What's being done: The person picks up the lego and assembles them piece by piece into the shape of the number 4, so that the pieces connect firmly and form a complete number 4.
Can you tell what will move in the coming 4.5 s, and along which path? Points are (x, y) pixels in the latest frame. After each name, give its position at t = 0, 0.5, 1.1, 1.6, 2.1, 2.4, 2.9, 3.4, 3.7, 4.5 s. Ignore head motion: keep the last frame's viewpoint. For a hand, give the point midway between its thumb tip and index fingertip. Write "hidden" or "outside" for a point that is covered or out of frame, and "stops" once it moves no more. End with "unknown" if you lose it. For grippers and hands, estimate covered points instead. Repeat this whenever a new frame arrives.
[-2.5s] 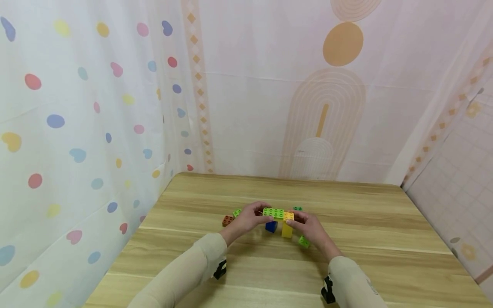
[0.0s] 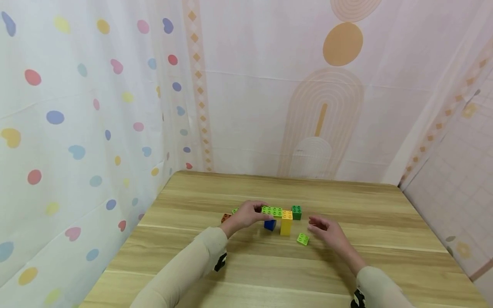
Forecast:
small lime green lego piece: (303, 239) (303, 239) (303, 239) (303, 239) (304, 238) (304, 238) (306, 223) (303, 213) (298, 211) (289, 211)
right hand: (297, 220) (297, 232) (293, 237) (292, 239) (292, 238) (293, 237) (294, 224) (292, 213) (287, 211) (277, 211)

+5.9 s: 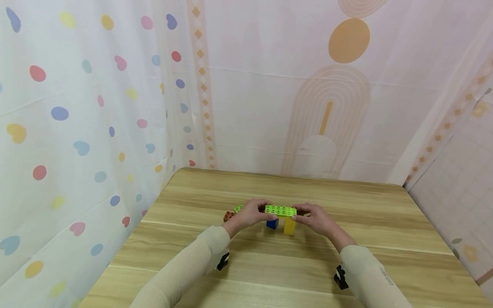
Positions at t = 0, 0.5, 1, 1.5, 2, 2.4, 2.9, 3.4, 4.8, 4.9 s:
right hand: (280, 211) (280, 211) (284, 210) (295, 205) (290, 207) (288, 209) (295, 210) (296, 204) (282, 203) (281, 203)

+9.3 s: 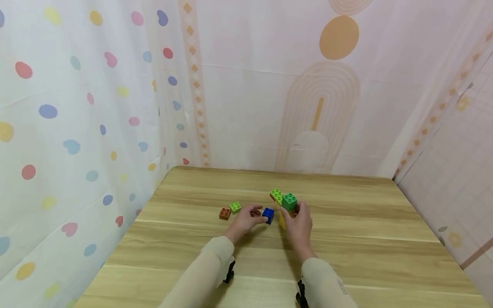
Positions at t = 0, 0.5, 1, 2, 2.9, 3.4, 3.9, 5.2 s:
red lego brick: (273, 198) (274, 198) (274, 198) (270, 200) (266, 205) (266, 208) (267, 213) (267, 213)
blue lego brick: (268, 216) (268, 215) (267, 216) (265, 220) (255, 211) (252, 204) (255, 197) (268, 199)
left hand: (254, 211) (256, 211) (257, 214) (254, 216) (244, 208) (241, 202) (245, 193) (258, 198)

